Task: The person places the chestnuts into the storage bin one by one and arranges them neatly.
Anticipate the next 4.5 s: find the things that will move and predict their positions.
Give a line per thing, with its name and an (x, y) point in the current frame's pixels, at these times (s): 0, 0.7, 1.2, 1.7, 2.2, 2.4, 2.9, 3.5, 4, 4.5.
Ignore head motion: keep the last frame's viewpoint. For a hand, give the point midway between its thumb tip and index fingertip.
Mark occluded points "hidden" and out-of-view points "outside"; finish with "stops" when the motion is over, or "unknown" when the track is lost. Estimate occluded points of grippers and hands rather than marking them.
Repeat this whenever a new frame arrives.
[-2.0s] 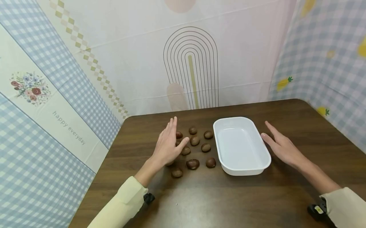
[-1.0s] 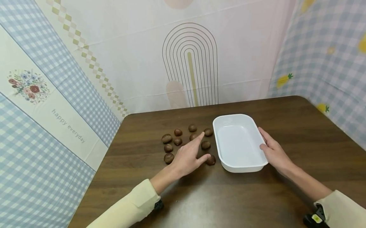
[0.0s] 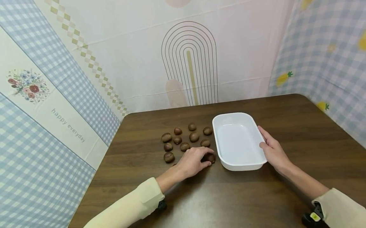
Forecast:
reddish-brown chestnut: (211, 158) (208, 154) (206, 140) (218, 133) (231, 135) (238, 139) (250, 150) (255, 158) (257, 159) (256, 160)
left hand: (214, 157) (211, 154) (210, 140) (221, 132) (235, 134) (241, 138) (254, 148) (258, 157) (259, 159) (259, 154)

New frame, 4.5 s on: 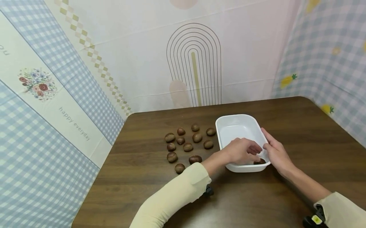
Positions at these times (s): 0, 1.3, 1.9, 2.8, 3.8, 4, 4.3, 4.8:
large brown chestnut: (197, 137) (197, 137) (197, 137) (198, 137) (201, 126) (206, 124) (215, 122) (229, 126)
left hand: (262, 155) (206, 128) (200, 133) (199, 135) (203, 125) (207, 123) (216, 121) (232, 126)

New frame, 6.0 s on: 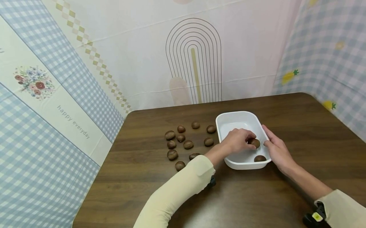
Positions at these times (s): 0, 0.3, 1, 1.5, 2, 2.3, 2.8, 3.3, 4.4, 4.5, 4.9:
large brown chestnut: (255, 144) (258, 148) stops
left hand: (257, 142) (259, 146) (262, 149) (255, 137) (233, 115) (222, 114) (215, 123) (215, 126) (213, 127) (213, 127) (209, 124)

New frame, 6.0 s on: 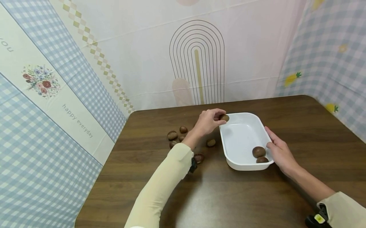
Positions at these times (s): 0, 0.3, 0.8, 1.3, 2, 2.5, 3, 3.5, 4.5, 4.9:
oval brown chestnut: (224, 118) (232, 122) (245, 130) (251, 134) (256, 143) stops
left hand: (227, 117) (235, 121) (248, 129) (254, 132) (259, 140) (261, 140) (250, 127) (224, 118) (202, 116) (201, 120)

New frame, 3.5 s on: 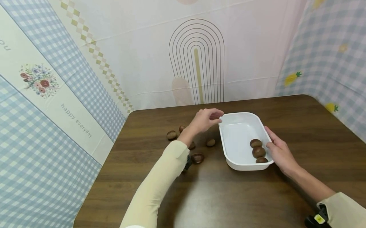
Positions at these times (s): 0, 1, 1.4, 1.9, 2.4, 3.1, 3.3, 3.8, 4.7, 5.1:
small brown chestnut: (198, 126) (198, 126) (198, 126) (197, 126) (198, 127) (201, 128) (204, 124) (213, 120) (235, 123) (243, 128)
left hand: (224, 117) (201, 116) (201, 120) (201, 122) (200, 124) (204, 125) (207, 124) (215, 119) (236, 122) (244, 125)

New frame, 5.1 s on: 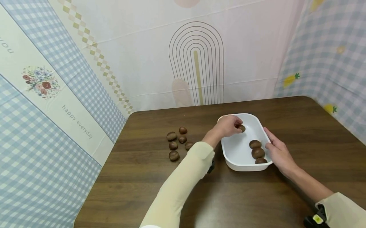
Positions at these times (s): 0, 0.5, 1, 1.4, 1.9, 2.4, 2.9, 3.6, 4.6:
small brown chestnut: (241, 129) (247, 134) (252, 137) stops
left hand: (243, 126) (248, 132) (253, 134) (254, 134) (249, 126) (223, 113) (194, 112) (184, 123) (186, 128)

